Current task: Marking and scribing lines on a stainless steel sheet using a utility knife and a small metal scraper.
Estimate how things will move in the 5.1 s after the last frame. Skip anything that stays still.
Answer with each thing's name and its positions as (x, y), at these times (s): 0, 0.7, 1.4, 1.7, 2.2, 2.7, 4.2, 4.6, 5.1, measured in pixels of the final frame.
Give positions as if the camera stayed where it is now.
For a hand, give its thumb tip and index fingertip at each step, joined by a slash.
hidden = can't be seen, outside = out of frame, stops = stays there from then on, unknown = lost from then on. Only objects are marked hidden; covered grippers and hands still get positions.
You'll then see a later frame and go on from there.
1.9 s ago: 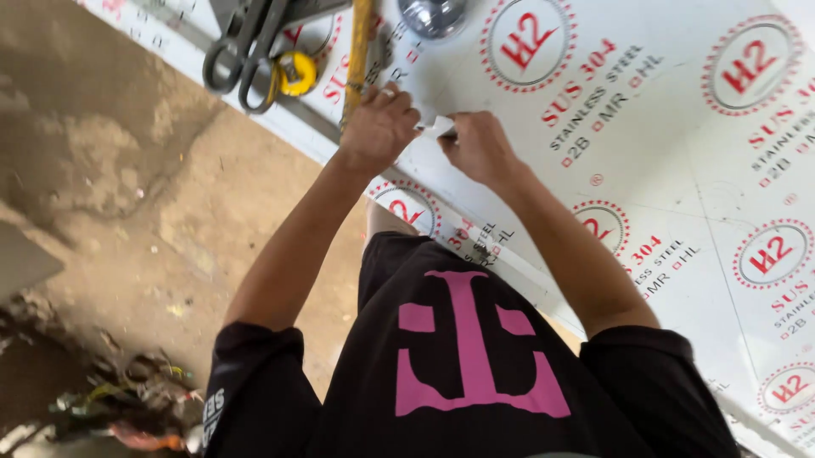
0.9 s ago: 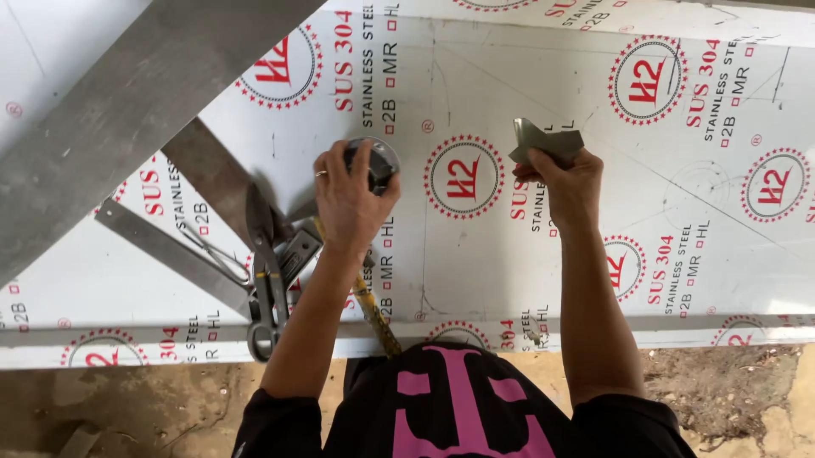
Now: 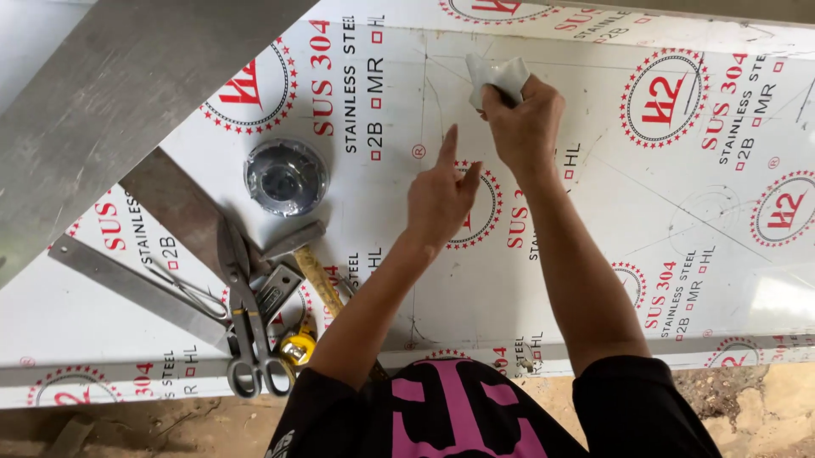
small notched metal scraper: (498, 79) (486, 78) (482, 76) (482, 75) (469, 77) (453, 86) (448, 88) (448, 89) (461, 81)
left hand: (478, 167)/(446, 127) (474, 143)/(454, 101) (475, 142)/(453, 102) (475, 142)/(452, 103) (477, 145)/(454, 102) (489, 145)/(447, 104) stops
right hand: (487, 88)/(490, 92) (476, 87)/(483, 97) (473, 83)/(480, 95) (473, 84)/(480, 97) (467, 85)/(478, 84) (462, 93)/(458, 87) (463, 91)/(458, 90) (461, 92)/(457, 90) (463, 92)/(468, 88)

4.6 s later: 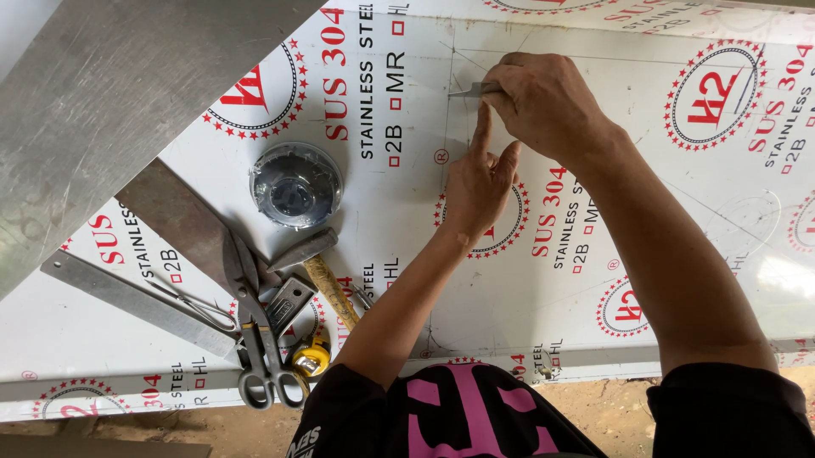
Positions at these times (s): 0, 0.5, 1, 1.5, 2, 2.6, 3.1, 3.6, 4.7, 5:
small notched metal scraper: (479, 89) (494, 80) (517, 72) (518, 75) (488, 90) (476, 93) (493, 71) (515, 68) (519, 68) (504, 69)
left hand: (518, 148)/(477, 103) (518, 151)/(476, 99) (511, 153)/(481, 100) (512, 155)/(481, 103) (426, 83)/(428, 68) (444, 101)/(441, 103) (448, 63)/(451, 66) (462, 42)/(466, 50) (473, 46)/(486, 46) (458, 48)/(463, 55)
right hand: (494, 92)/(489, 89) (496, 92)/(502, 87) (509, 82)/(525, 108) (510, 85)/(520, 105) (494, 91)/(500, 85) (488, 93)/(492, 91) (497, 85)/(509, 87) (508, 72)/(514, 85) (513, 77)/(515, 87) (503, 76)/(509, 87)

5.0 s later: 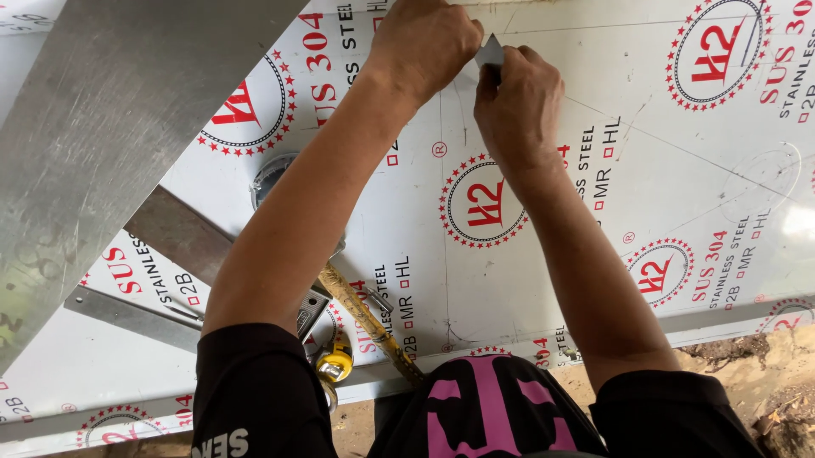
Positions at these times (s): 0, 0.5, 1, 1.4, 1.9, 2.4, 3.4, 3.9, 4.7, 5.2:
small notched metal scraper: (490, 56) (468, 82) (501, 68) (500, 51) (495, 52) (470, 66) (500, 51) (491, 49) (463, 73) (467, 81)
left hand: (442, 40)/(447, 47) (431, 93)/(429, 93) (432, 59)/(420, 58) (457, 28)/(475, 17) (447, 30)/(454, 41) (432, 66)/(431, 72) (444, 6)/(456, 11) (445, 22)/(453, 33) (421, 82)/(430, 73) (416, 100)/(422, 85)
right hand: (491, 64)/(497, 73) (479, 83)/(481, 81) (494, 78)/(498, 75) (501, 64)/(507, 78) (495, 60)/(499, 72) (482, 74)/(489, 73) (501, 65)/(504, 74) (494, 62)/(499, 69) (477, 75)/(483, 75) (478, 79)/(478, 75)

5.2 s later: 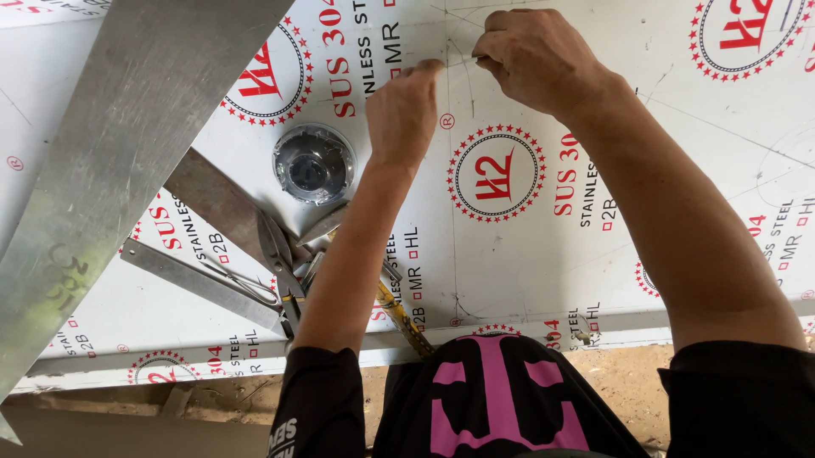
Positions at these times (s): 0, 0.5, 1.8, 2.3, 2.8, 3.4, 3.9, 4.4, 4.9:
small notched metal scraper: (474, 60) (620, 201) (651, 299) (729, 398) outside outside outside outside outside
left hand: (427, 81)/(433, 66) (463, 74)/(428, 22) (522, 256)/(513, 225) (531, 259)/(525, 235) (695, 347)/(686, 325) (693, 335)/(679, 310) (679, 325)/(661, 303) outside/(803, 305) (807, 310)/(780, 301)
right hand: (484, 57)/(484, 53) (609, 201)/(612, 191) (645, 309)/(639, 295) (729, 401)/(724, 385) outside/(814, 398) outside outside outside outside

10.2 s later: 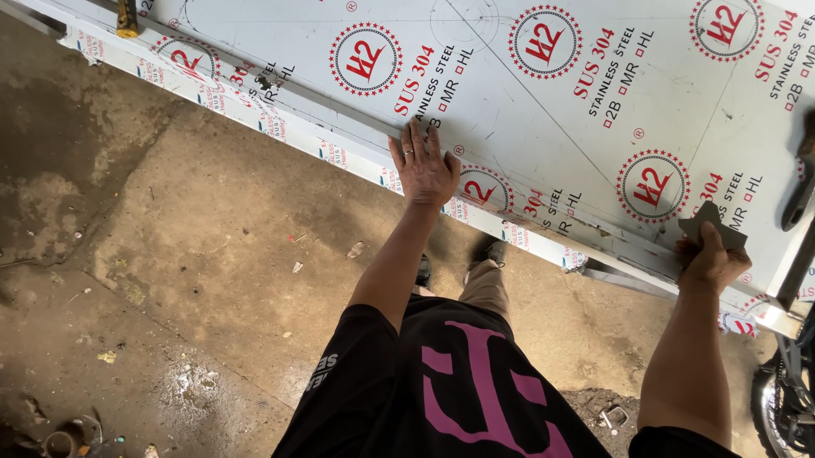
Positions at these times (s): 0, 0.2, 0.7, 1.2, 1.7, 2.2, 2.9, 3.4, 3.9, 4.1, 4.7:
left hand: (450, 155)/(428, 125) (450, 155)/(428, 125) (449, 155)/(427, 125) (449, 154)/(428, 124) (449, 155)/(428, 125) (447, 153)/(427, 125) (447, 153)/(428, 125) (447, 154)/(428, 124) (444, 158)/(427, 126) (443, 154)/(425, 122) (589, 175)/(596, 158)

